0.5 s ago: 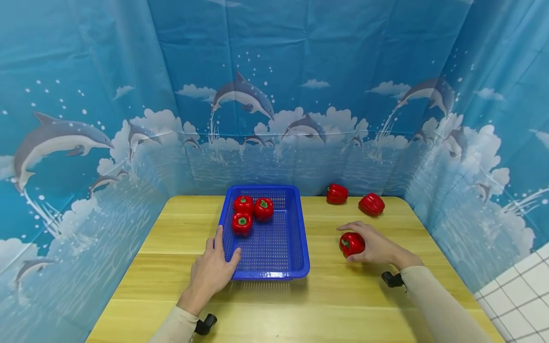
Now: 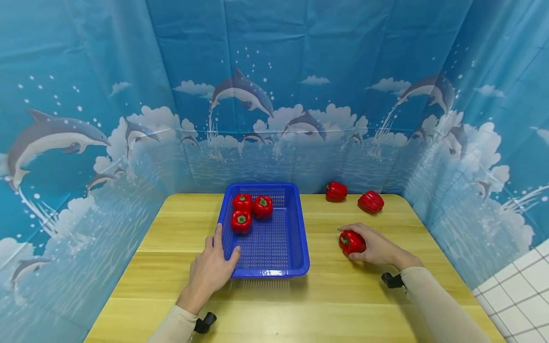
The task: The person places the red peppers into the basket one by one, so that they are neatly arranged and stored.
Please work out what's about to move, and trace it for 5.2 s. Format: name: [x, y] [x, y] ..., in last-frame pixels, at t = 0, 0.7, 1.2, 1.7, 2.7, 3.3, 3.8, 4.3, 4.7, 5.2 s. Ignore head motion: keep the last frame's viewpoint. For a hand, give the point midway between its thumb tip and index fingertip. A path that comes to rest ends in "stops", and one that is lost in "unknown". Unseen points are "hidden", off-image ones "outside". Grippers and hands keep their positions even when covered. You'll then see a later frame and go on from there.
red bell pepper: [352, 243] [350, 242] [346, 243] [341, 239] [337, 232] [332, 227] [322, 222] [315, 220] [310, 219] [303, 216]
right hand: [351, 243] [350, 242] [345, 242] [340, 239] [337, 233] [332, 227] [323, 222] [316, 220] [310, 218] [302, 216]

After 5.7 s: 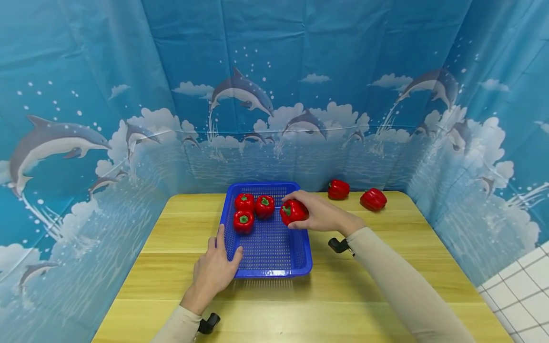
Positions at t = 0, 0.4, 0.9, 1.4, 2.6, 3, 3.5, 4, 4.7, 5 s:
red bell pepper: [293, 212] [282, 212] [269, 210] [265, 211] [265, 219] stops
right hand: [293, 213] [282, 212] [271, 209] [267, 211] [269, 218] [272, 219] [274, 218] [277, 205] [304, 187] [318, 185]

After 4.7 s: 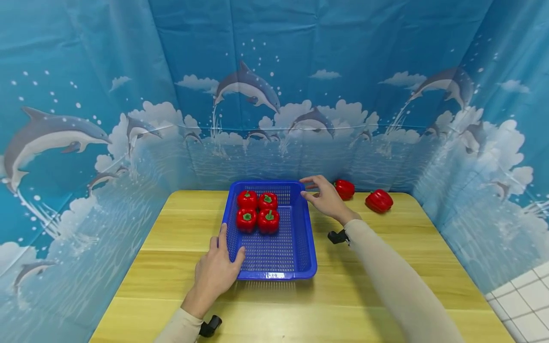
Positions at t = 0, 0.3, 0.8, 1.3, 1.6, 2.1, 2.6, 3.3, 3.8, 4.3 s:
red bell pepper: [344, 189] [344, 189] [342, 188] [340, 195] [340, 200] [343, 209] [341, 213] [340, 211] [338, 208] [330, 205]
right hand: [309, 188] [324, 185] [343, 185] [342, 194] [343, 200] [347, 206] [347, 208] [341, 204] [339, 203] [333, 198]

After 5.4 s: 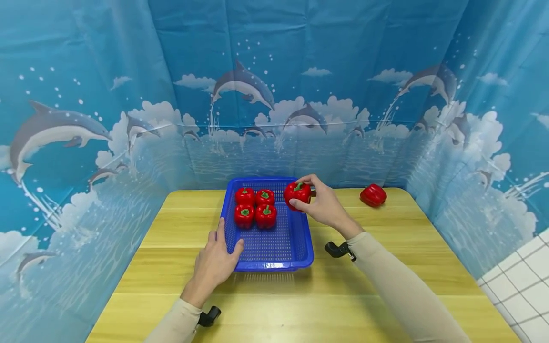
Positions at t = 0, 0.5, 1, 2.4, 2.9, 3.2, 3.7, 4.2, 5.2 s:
red bell pepper: [298, 195] [283, 198] [271, 202] [248, 220] [245, 224] [244, 228] [242, 232] stops
right hand: [303, 191] [286, 196] [275, 203] [255, 223] [252, 227] [251, 229] [252, 232] [252, 229] [255, 224]

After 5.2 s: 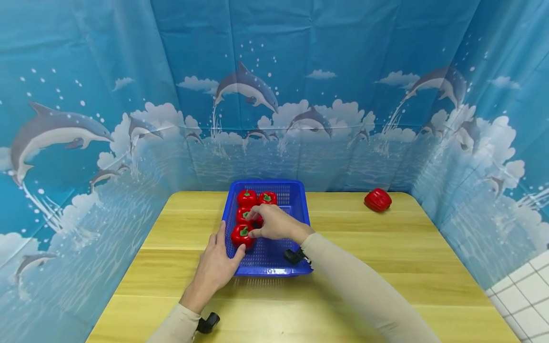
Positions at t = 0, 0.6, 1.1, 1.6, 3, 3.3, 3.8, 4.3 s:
red bell pepper: [377, 200] [377, 200] [377, 200] [377, 200] [370, 204] [368, 208] [360, 212] [352, 214]
right hand: [257, 228] [270, 214] [296, 203] [330, 195] [374, 202] [372, 205] [363, 208] [356, 210]

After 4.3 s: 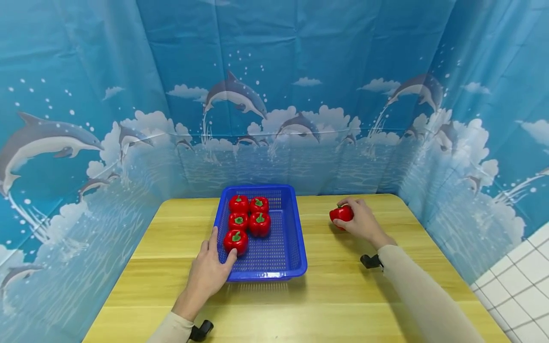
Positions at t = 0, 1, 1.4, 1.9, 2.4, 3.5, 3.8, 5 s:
red bell pepper: [341, 215] [331, 217] [326, 215] [318, 213] [310, 213] [281, 220] [275, 226] [262, 243]
right hand: [345, 212] [334, 215] [330, 214] [323, 213] [314, 215] [286, 224] [281, 230] [267, 246]

